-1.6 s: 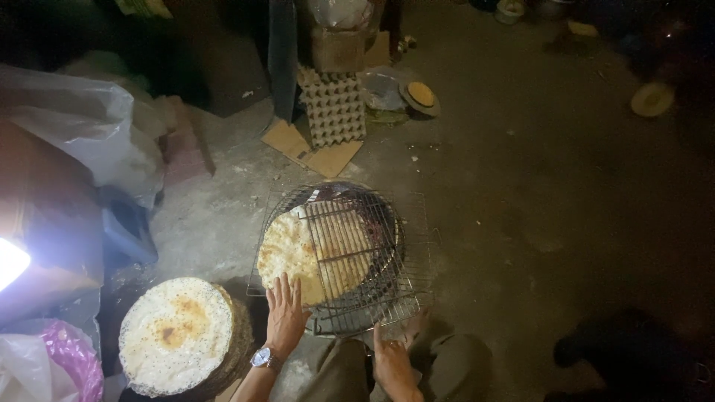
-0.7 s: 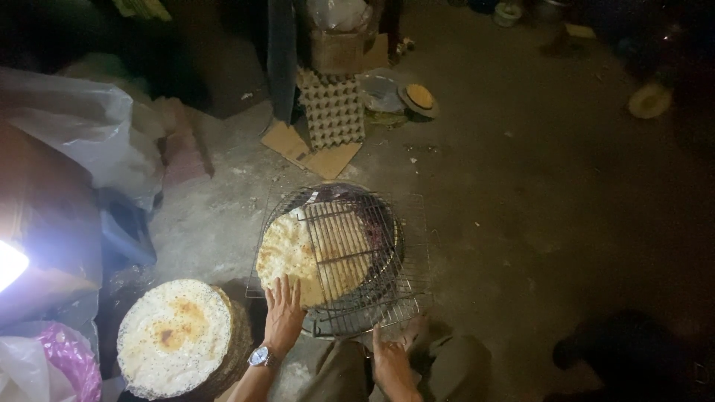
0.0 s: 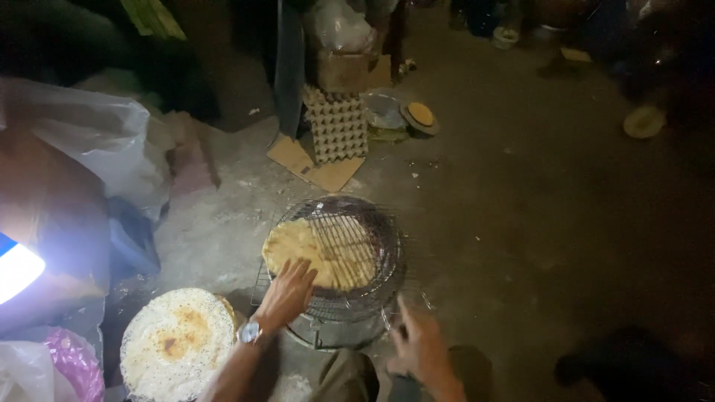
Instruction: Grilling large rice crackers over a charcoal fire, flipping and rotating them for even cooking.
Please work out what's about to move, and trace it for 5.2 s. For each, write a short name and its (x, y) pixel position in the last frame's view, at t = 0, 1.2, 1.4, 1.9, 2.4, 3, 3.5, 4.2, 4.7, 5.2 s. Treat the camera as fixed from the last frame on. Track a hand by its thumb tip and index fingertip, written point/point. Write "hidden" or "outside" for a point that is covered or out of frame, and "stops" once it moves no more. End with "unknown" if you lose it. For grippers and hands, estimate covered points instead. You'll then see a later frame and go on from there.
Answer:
toasted white rice cracker: (318, 254) (323, 271) stops
rectangular wire rack: (355, 255) (359, 275) stops
left hand: (314, 286)/(314, 271) (270, 285)/(271, 284) (271, 301)/(272, 297) (274, 328)/(277, 327) (276, 335)/(281, 333) (278, 336)/(283, 335) (277, 336)/(281, 335) (277, 338)/(279, 334) (279, 339)/(274, 331) (289, 326)/(277, 299)
right hand: (394, 332)/(400, 299) (374, 363)/(369, 345) (378, 364)/(378, 331) (374, 367)/(380, 337) (374, 369)/(377, 339) (371, 369)/(377, 339) (372, 367)/(377, 337) stops

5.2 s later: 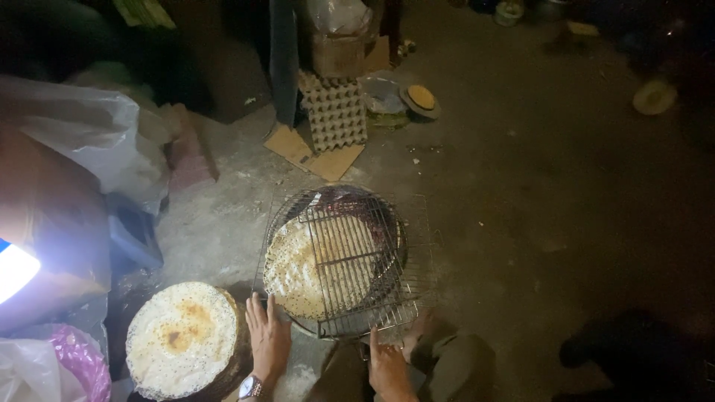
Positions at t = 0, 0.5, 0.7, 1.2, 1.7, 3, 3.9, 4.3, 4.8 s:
toasted white rice cracker: (318, 267) (319, 265) (318, 266) (318, 264) (339, 255) (314, 269) stops
rectangular wire rack: (355, 267) (355, 267) (355, 267) (351, 266) (384, 206) (354, 267) (349, 271) (351, 274) (353, 277)
left hand: (285, 319)/(272, 293) (281, 316)/(286, 278) (281, 313)/(287, 278) (283, 303)/(292, 278) (308, 264)/(304, 256) (261, 328)/(259, 325) (241, 400)/(243, 396) unknown
right hand: (374, 354)/(375, 326) (375, 355)/(375, 326) (375, 356)/(375, 327) (380, 356)/(378, 325) (425, 233)/(431, 198) (368, 360)/(368, 330) (358, 365)/(362, 335) unknown

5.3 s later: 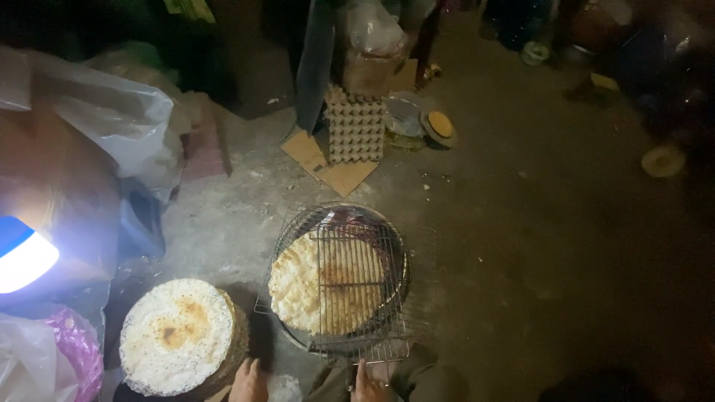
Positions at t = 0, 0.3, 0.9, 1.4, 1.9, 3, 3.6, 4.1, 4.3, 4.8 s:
toasted white rice cracker: (326, 283) (326, 283) (328, 277) (329, 278) (329, 277) (328, 278) (333, 265) (330, 280) (340, 280) (340, 280)
rectangular wire rack: (359, 290) (359, 285) (364, 283) (364, 283) (363, 283) (359, 274) (397, 234) (366, 266) (360, 276) (363, 280)
left hand: (267, 373)/(261, 351) (289, 360)/(280, 334) (305, 339)/(307, 304) (306, 337)/(307, 304) (309, 335)/(307, 302) (328, 323)/(320, 294) (347, 288)/(338, 260) (294, 313)/(296, 290) (306, 318)/(307, 292) (293, 319)/(297, 317)
right hand: (359, 383)/(364, 357) (360, 377)/(363, 351) (365, 375)/(368, 348) (363, 378)/(368, 348) (364, 376)/(369, 348) (371, 359)/(380, 327) (426, 262)/(440, 227) (401, 307)/(410, 271) (369, 362)/(375, 331) (373, 374)/(372, 343)

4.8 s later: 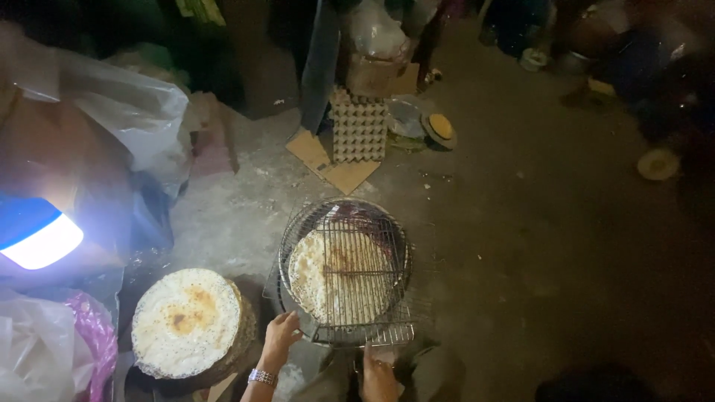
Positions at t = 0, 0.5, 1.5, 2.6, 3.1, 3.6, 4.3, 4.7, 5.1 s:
toasted white rice cracker: (340, 277) (339, 277) (334, 275) (145, 315) (161, 319) (156, 343) stops
left hand: (293, 314)/(296, 314) (322, 329)/(325, 321) (324, 317)/(330, 302) (143, 345)/(152, 347) (150, 365)/(163, 366) outside outside outside unknown
right hand: (370, 372)/(370, 342) (369, 374)/(370, 343) (374, 357)/(386, 325) unknown

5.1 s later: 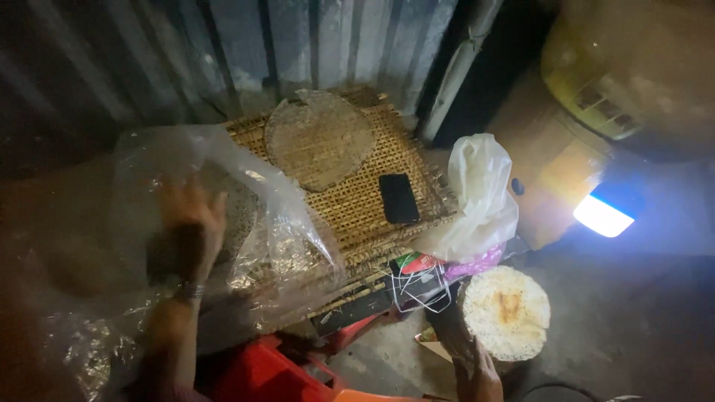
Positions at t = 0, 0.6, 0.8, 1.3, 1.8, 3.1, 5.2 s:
raw speckled rice cracker: hidden hidden (194, 202) (187, 198) (298, 168) outside (571, 385)
large clear plastic bag: (190, 251) (184, 252) (179, 235) (176, 237) (214, 267) hidden hidden
left hand: (230, 198)/(202, 179) (222, 197)/(205, 179) (171, 161)/(173, 174) (126, 156)/(128, 156) (233, 157)/(230, 142) outside (551, 357)/(546, 358)
right hand: (456, 365)/(475, 341) (455, 388)/(477, 369) (462, 389)/(485, 369) unknown

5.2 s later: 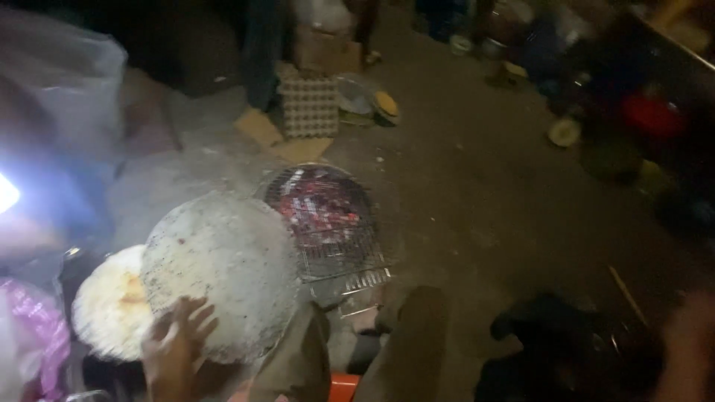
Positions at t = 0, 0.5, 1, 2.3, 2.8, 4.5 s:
raw speckled rice cracker: (221, 277) (207, 276) (207, 279) (215, 271) (221, 267) (229, 245)
blue and yellow hand fan: hidden (367, 201) (333, 228) (354, 223) (386, 209) (650, 240)
left hand: (181, 304)/(189, 301) (178, 308)/(177, 298) (186, 308)/(184, 299) (198, 302)/(195, 291) (203, 301)/(203, 292) (225, 280)/(240, 273)
right hand: (695, 312)/(689, 305) (461, 213)/(464, 195) (410, 219)/(408, 201) (419, 229)/(417, 213) (422, 228)/(421, 215) (605, 283)/(612, 259)

